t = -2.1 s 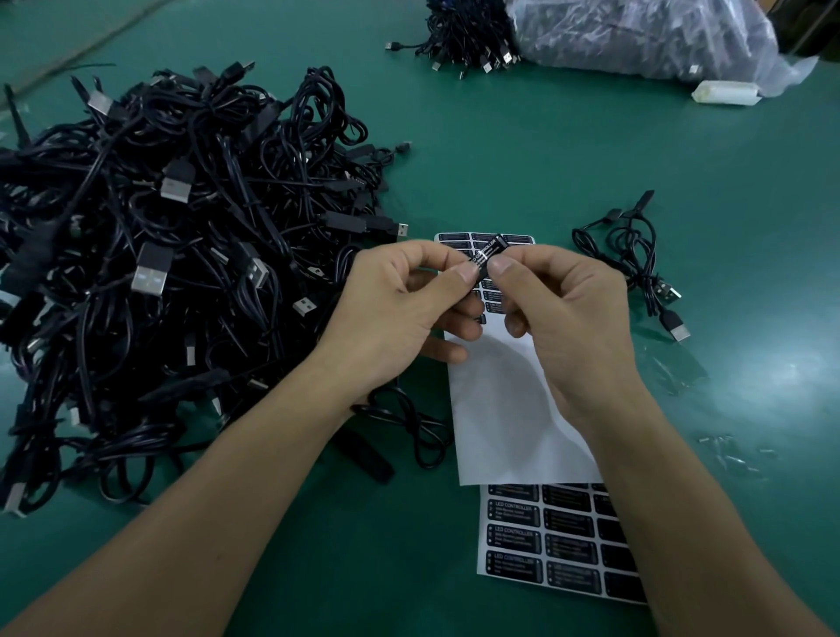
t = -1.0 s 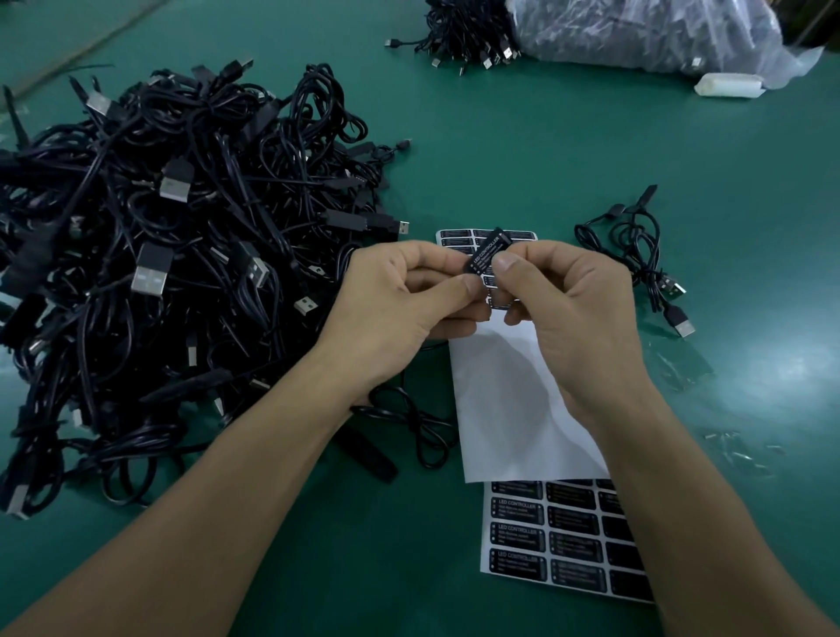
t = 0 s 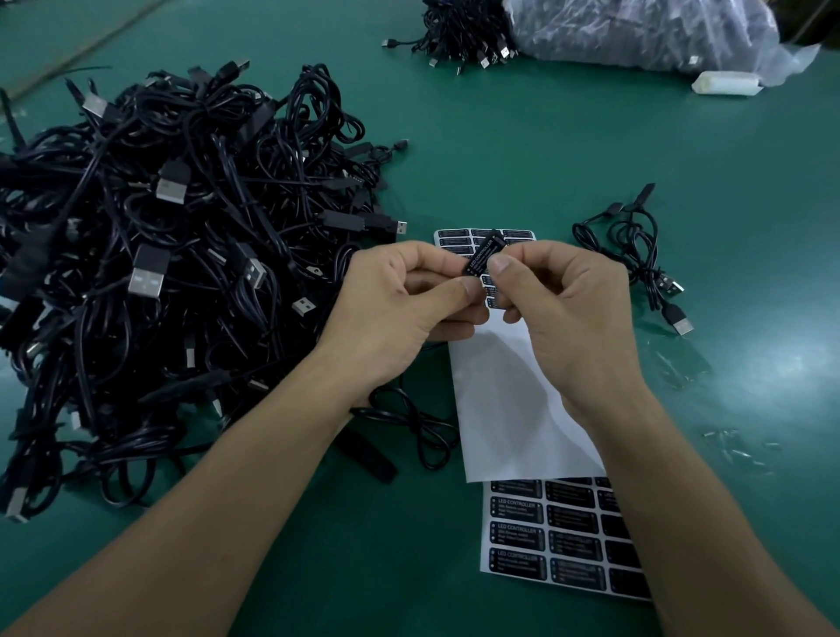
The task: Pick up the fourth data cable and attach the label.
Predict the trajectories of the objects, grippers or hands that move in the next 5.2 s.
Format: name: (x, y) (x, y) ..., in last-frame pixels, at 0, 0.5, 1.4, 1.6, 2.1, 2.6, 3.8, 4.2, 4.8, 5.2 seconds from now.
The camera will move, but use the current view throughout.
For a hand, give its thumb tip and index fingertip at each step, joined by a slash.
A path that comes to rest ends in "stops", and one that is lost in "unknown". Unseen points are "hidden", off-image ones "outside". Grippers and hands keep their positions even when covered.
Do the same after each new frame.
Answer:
small black label sticker: (484, 253) (484, 254) (482, 257) (482, 258) (485, 251) (503, 238) (485, 248) stops
right hand: (491, 256)/(485, 268) (489, 257)/(484, 270) (488, 261)/(485, 272) (489, 259)/(487, 270) (477, 254)/(488, 263) (505, 245)/(499, 256) (488, 253)/(482, 264) stops

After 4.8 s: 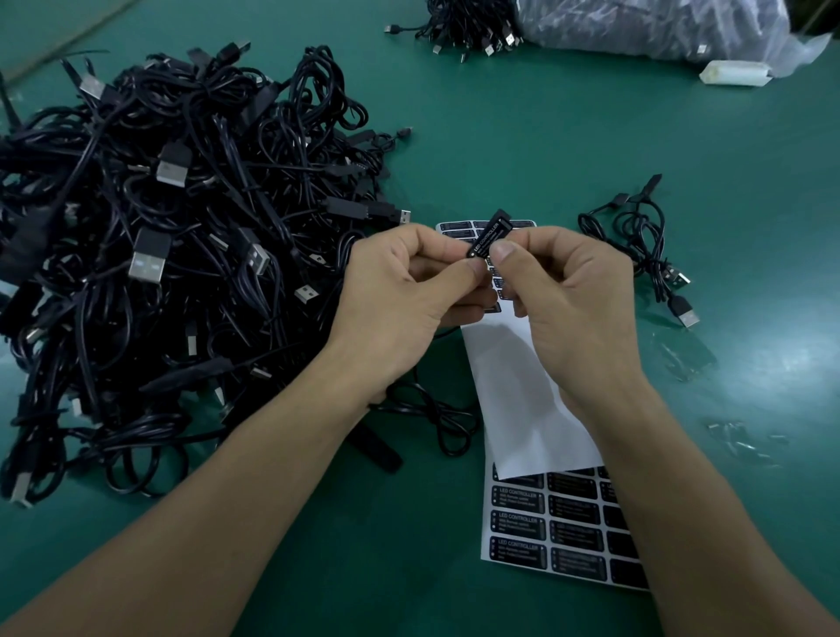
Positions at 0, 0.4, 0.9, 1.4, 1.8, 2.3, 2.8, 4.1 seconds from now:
coiled black USB cable: (432, 411) (432, 412) (433, 413) (432, 415) (434, 415) (433, 415) (429, 394) (647, 201)
small black label sticker: (491, 235) (489, 236) (488, 239) (488, 240) (492, 239) (506, 242) (447, 183) (715, 124)
left hand: (481, 267)/(470, 267) (480, 269)/(469, 267) (477, 271)/(467, 270) (474, 273)/(467, 272) (474, 273)/(469, 272) (480, 276)/(476, 274) (443, 202)/(460, 209) (540, 387)/(508, 299)
right hand: (495, 244)/(486, 255) (494, 242)/(486, 255) (487, 246)/(484, 255) (489, 249)/(488, 256) (488, 236)/(500, 242) (490, 241)/(493, 247) (421, 303)/(426, 283) (634, 190)/(624, 232)

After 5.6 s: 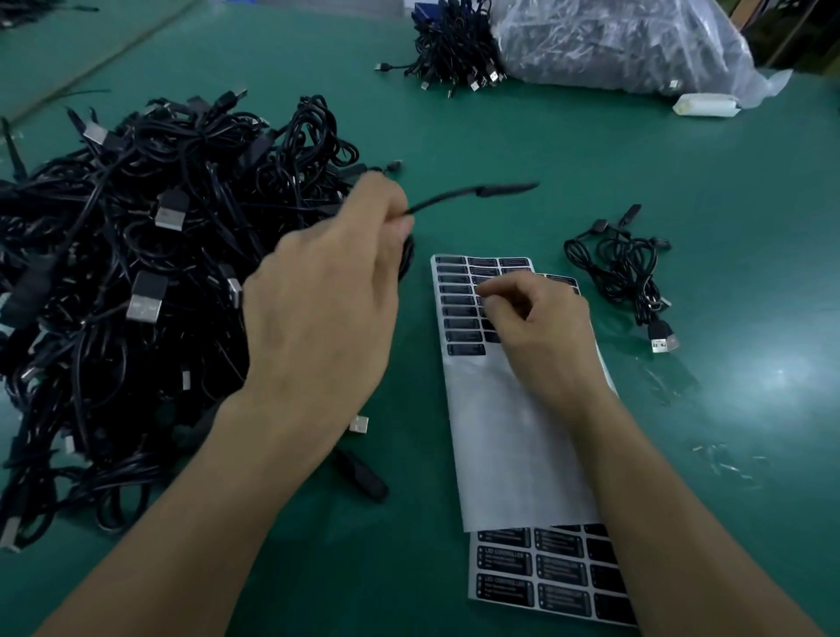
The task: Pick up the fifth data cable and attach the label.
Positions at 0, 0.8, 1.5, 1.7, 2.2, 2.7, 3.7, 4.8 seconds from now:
coiled black USB cable: (404, 243) (455, 314) (464, 305) (446, 259) (439, 277) (434, 278) (419, 304) (427, 302)
small black label sticker: (466, 349) (469, 335) (472, 322) (464, 320) (462, 320) (465, 305) (453, 291) (474, 306)
half-peeled label sheet: (501, 381) (520, 388) (522, 342) (516, 339) (510, 340) (507, 335) (511, 319) (471, 342)
stack of black label sheets: (551, 567) (551, 567) (551, 567) (551, 567) (551, 567) (551, 567) (551, 567) (497, 495)
left hand: (403, 206)/(397, 226) (498, 298)/(469, 300) (442, 301)/(496, 275) (432, 294)/(464, 289) (487, 327)/(472, 315) (489, 316)/(470, 314) (440, 286)/(440, 306) (448, 299)/(451, 316)
right hand: (492, 296)/(471, 289) (480, 343)/(539, 290) (503, 297)/(515, 298) (503, 285)/(513, 293) (478, 324)/(504, 277) (487, 314)/(486, 282) (502, 302)/(509, 274) (490, 316)/(518, 307)

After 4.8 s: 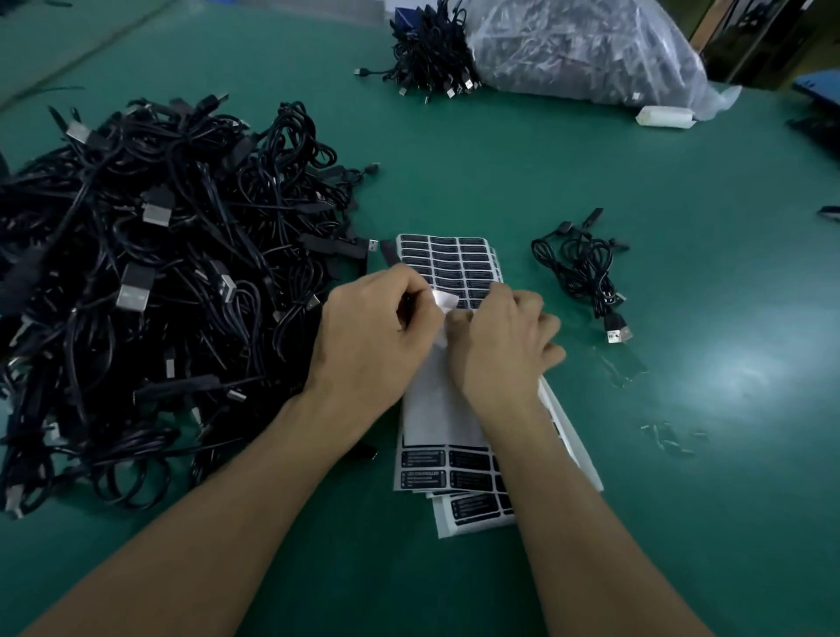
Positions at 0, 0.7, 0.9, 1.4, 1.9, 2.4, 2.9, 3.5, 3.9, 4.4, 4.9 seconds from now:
coiled black USB cable: (402, 296) (400, 275) (405, 265) (408, 266) (427, 337) (447, 298) (452, 275) (401, 357) (394, 353) (399, 354) (391, 349)
small black label sticker: (445, 299) (442, 290) (447, 288) (470, 281) (476, 225) (487, 219) (490, 208) (489, 241) (457, 263) (449, 299) (429, 269)
stack of black label sheets: (466, 473) (473, 454) stops
left hand: (420, 293)/(424, 309) (416, 284)/(419, 301) (422, 291)/(424, 301) (438, 281)/(436, 290) (465, 314)/(448, 334) (470, 307)/(433, 283) (454, 285)/(473, 308) (461, 292)/(415, 299) (437, 264)/(422, 275) (445, 284)/(424, 278) (412, 248)/(389, 256)
right hand: (462, 311)/(488, 302) (473, 263)/(491, 299) (450, 274)/(448, 307) (468, 279)/(487, 295) (472, 253)/(473, 239) (457, 275)/(482, 227) (455, 268)/(486, 220) (471, 263)/(495, 262) (454, 288)/(463, 271) (450, 295)/(453, 308) (412, 287)/(429, 312)

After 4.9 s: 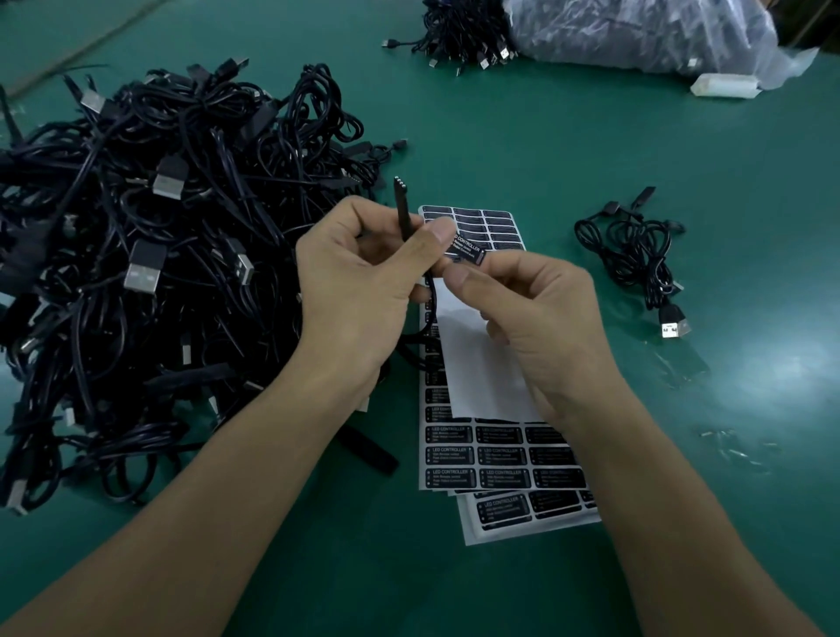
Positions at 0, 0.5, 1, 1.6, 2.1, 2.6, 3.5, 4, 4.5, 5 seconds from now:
coiled black USB cable: (420, 339) (423, 341) (427, 357) (427, 351) (431, 348) (431, 351) (429, 358) (428, 360) stops
small black label sticker: (465, 250) (482, 239) (513, 187) (537, 208) (490, 246) (492, 251) (488, 259) stops
left hand: (446, 225)/(420, 234) (457, 238)/(426, 254) (474, 273)/(436, 292) (449, 257)/(453, 277) (470, 278)/(476, 275) (478, 283)/(477, 282) (475, 290)/(472, 289) (477, 293)/(472, 290) stops
right hand: (444, 270)/(464, 298) (476, 252)/(483, 271) (459, 260)/(512, 204) (528, 230)/(531, 233) (494, 262)/(482, 274) (497, 263)/(485, 279) (494, 263)/(487, 282) (493, 263)/(486, 282) (491, 266)/(486, 287) (492, 264)/(489, 289)

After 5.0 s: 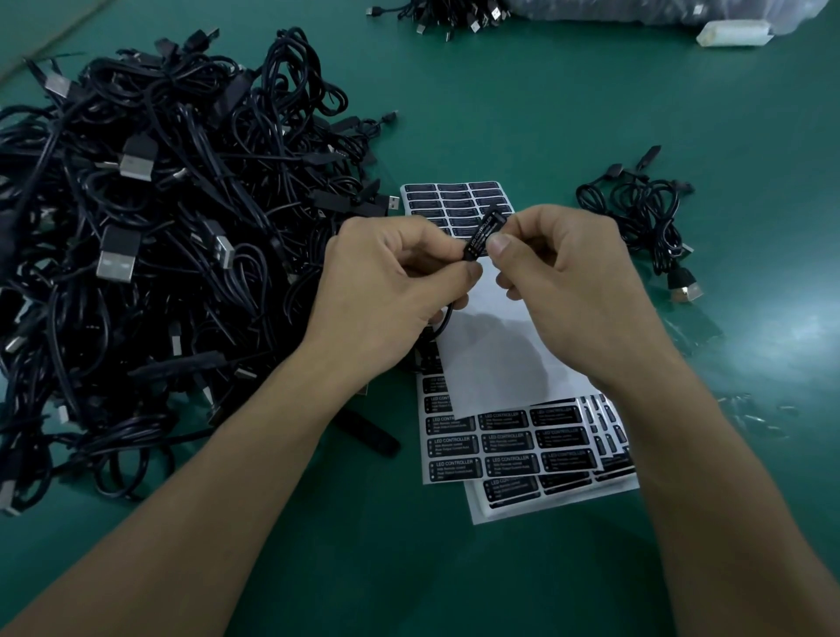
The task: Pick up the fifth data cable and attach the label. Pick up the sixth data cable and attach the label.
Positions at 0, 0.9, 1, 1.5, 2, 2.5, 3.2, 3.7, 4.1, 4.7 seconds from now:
coiled black USB cable: (425, 341) (425, 339) (425, 338) (425, 338) (425, 339) (415, 325) (618, 184) (657, 216) (625, 236) (646, 175)
small black label sticker: (484, 232) (483, 230) (483, 229) (487, 227) (483, 231) (434, 157) (549, 82) hidden hidden hidden
left hand: (474, 268)/(472, 267) (474, 269)/(469, 267) (474, 269)/(467, 264) (474, 267)/(471, 263) (474, 251)/(474, 262) (431, 183)/(441, 191) (395, 187)/(419, 213) (466, 263)/(465, 277) (470, 273)/(464, 286) (522, 354)/(488, 298)
right hand: (490, 232)/(488, 258) (488, 229)/(488, 249) (487, 228)/(489, 246) (472, 222)/(501, 238) (494, 215)/(485, 228) (403, 295)/(415, 248) (635, 141)/(619, 123) (704, 153)/(674, 143) (663, 224)/(640, 217) (665, 177)/(671, 141)

